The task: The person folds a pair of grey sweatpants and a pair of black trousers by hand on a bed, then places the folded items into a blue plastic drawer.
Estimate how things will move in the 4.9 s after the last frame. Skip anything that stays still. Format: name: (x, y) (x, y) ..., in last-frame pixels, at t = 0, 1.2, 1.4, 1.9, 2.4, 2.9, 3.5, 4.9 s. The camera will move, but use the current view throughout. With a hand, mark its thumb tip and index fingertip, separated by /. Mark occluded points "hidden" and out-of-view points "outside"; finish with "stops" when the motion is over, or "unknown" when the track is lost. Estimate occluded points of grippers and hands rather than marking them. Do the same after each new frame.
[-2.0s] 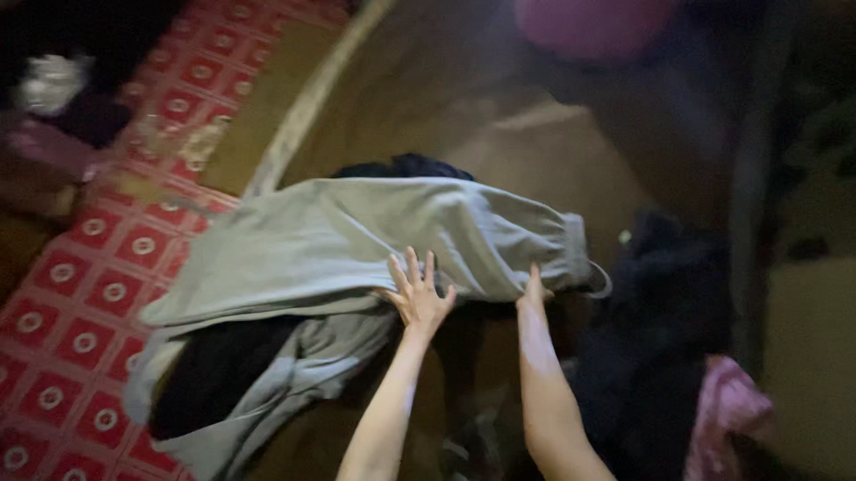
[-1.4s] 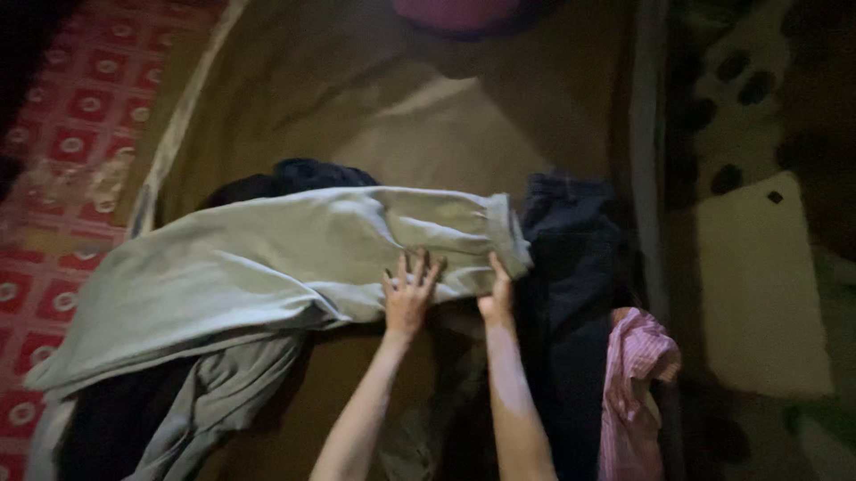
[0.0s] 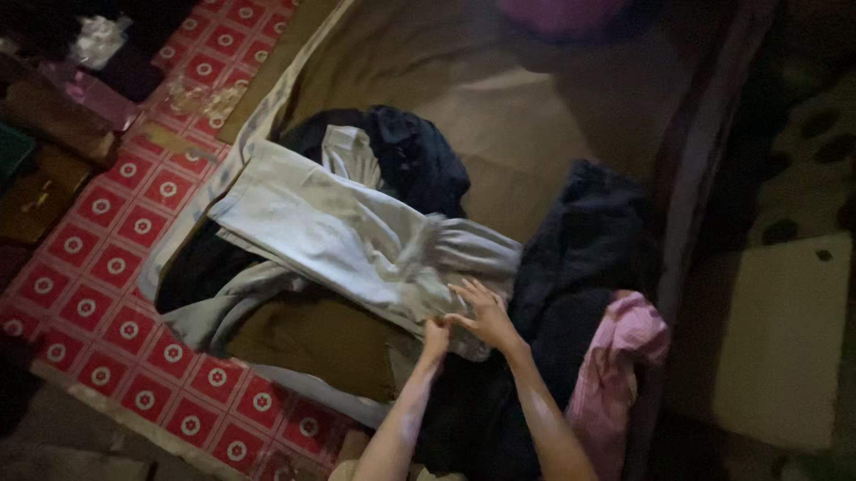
light grey sweatpants with drawstring: (368, 247) (342, 247) (346, 247) (336, 237) (314, 247) (307, 256) (320, 240) (254, 207)
left hand: (461, 315)/(439, 302) (447, 349)/(400, 327) (474, 368)/(447, 320) (397, 324)/(390, 306) (262, 261)/(260, 256) (271, 287)/(270, 296) (348, 254)/(323, 227) (219, 204)/(172, 192)
right hand: (458, 313)/(462, 287) (460, 251)/(471, 224) (476, 240)/(505, 219) (455, 224)/(459, 223) (345, 172)/(352, 183) (334, 190)/(347, 181) (381, 266)/(368, 274) (322, 196)/(346, 178)

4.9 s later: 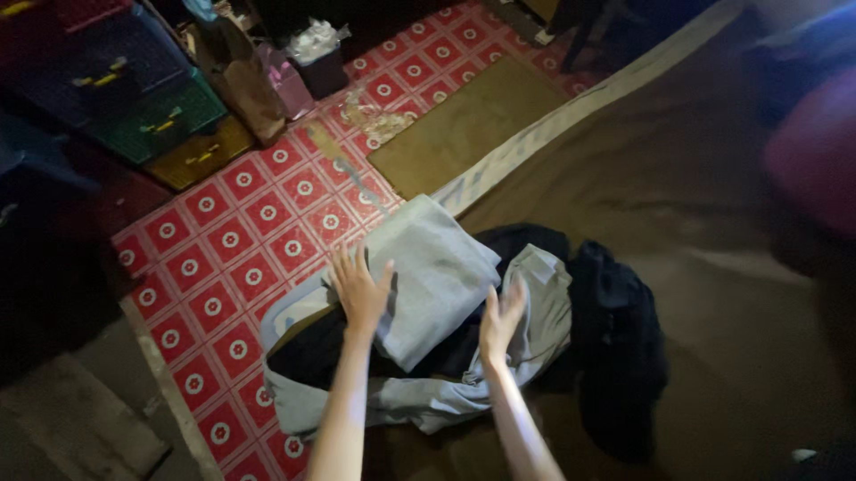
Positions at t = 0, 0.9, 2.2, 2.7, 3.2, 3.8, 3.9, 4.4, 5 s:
light grey sweatpants with drawstring: (421, 278) (407, 294) outside outside outside outside outside outside outside
left hand: (392, 264)/(357, 238) (415, 349)/(412, 339) outside/(331, 448) outside outside outside outside outside (24, 297)/outside
right hand: (490, 292)/(515, 280) (445, 314)/(425, 313) (459, 416)/(456, 375) outside/(290, 462) (170, 434)/(174, 396) (69, 287)/(87, 254) (43, 272)/(60, 239) outside (50, 250)/(24, 227)

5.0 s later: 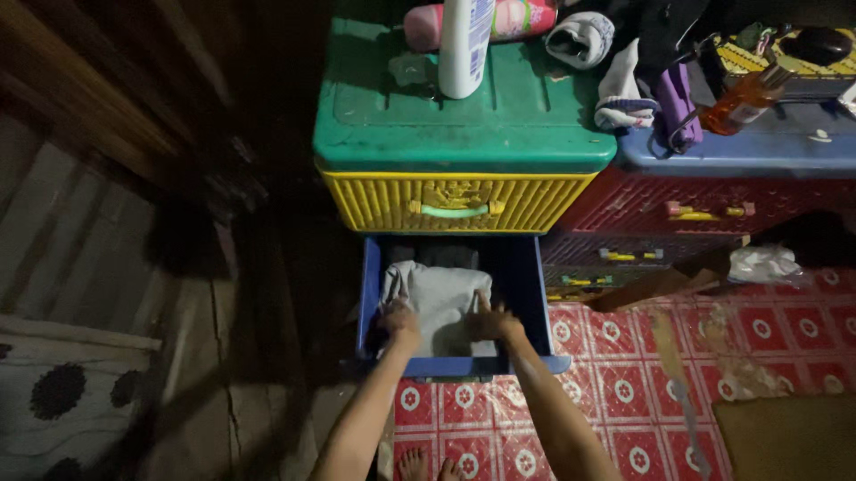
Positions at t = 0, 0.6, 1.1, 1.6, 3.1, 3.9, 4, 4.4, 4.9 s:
light grey sweatpants with drawstring: (437, 305) (439, 319) (481, 328) hidden hidden hidden hidden hidden hidden
left hand: (412, 331)/(414, 282) (413, 326)/(421, 292) (589, 407)/(616, 406) outside outside outside outside outside outside
right hand: (476, 323)/(474, 282) (453, 332)/(452, 294) outside outside outside outside outside outside outside

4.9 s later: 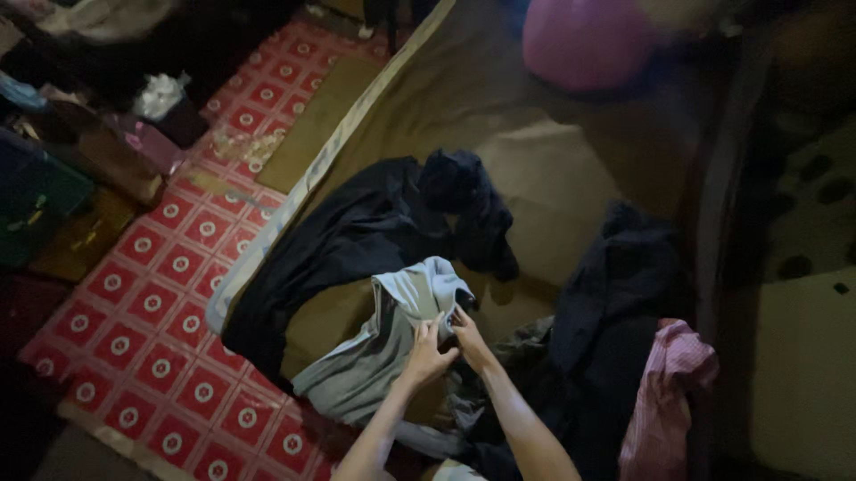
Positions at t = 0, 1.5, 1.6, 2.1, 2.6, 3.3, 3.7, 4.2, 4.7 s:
grey thin wide-leg trousers: (388, 341) (409, 349) (411, 353) (405, 356) (414, 342) (423, 335) (440, 307) (481, 287) (459, 290)
left hand: (455, 351)/(440, 314) (434, 249)/(421, 253) (431, 269)/(430, 253) (383, 274)/(390, 264) (394, 275)/(379, 264) (371, 252)/(373, 234) (426, 210)/(438, 200) (481, 201)/(484, 194) (497, 278)/(507, 248)
right hand: (445, 323)/(443, 298) (455, 319)/(461, 282) (463, 317)/(443, 271) (448, 323)/(455, 315) (493, 292)/(498, 269) (513, 285)/(519, 283) (551, 288)/(558, 289) (564, 269)/(571, 277) (528, 295)/(536, 271)

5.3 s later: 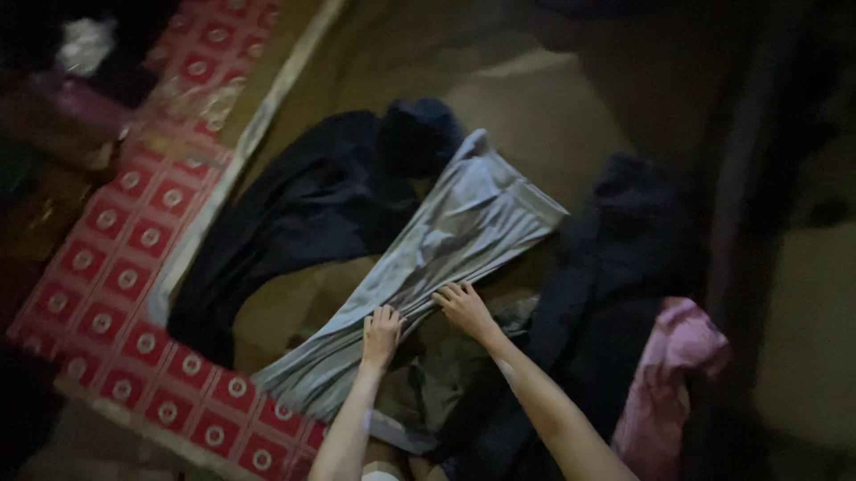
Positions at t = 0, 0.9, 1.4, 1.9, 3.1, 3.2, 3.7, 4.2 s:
grey thin wide-leg trousers: (415, 274) (447, 311) (412, 328) (379, 325) (380, 238) (382, 235) (341, 211) (408, 185)
left hand: (405, 321)/(399, 314) (377, 322)/(372, 320) (345, 332)/(344, 324) (284, 339)/(287, 332) (255, 213)/(260, 217) (270, 205)/(264, 185) (426, 213)/(437, 189) (529, 123)/(537, 110)
right hand: (443, 309)/(433, 292) (391, 311)/(391, 302) (349, 292)/(345, 286) (351, 261)/(345, 257) (421, 160)/(425, 156) (424, 170)/(426, 166) (495, 218)/(509, 201) (611, 222)/(612, 224)

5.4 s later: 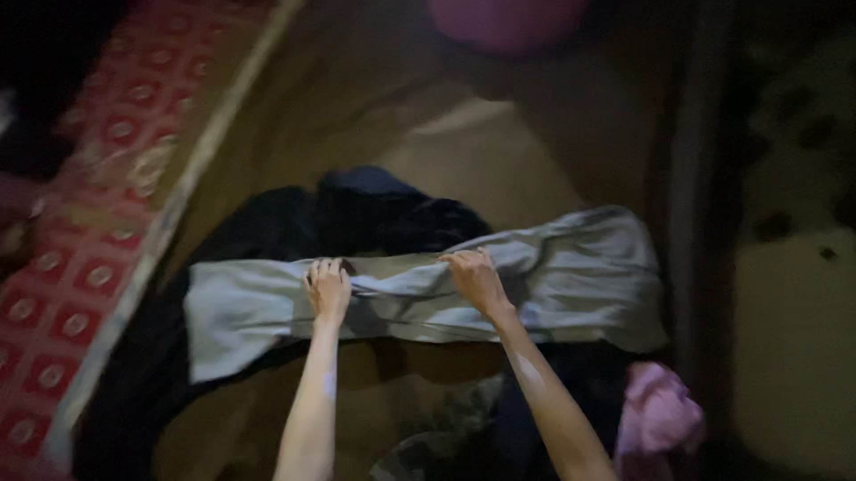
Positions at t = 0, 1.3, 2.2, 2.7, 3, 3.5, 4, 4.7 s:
grey thin wide-leg trousers: (428, 297) (447, 323) (422, 338) (376, 343) (427, 323) (413, 301) (415, 287) (420, 263)
left hand: (344, 267)/(339, 257) (221, 265)/(221, 269) (252, 374)/(251, 372) (259, 374)/(256, 380) (247, 370)/(249, 387) (273, 279)/(263, 273) (386, 239)/(385, 237) (315, 289)/(296, 260)
right hand: (452, 267)/(445, 258) (370, 240)/(371, 238) (256, 293)/(242, 288) (258, 236)/(251, 228) (276, 240)/(265, 234) (403, 255)/(399, 252) (470, 237)/(471, 231) (412, 324)/(415, 291)

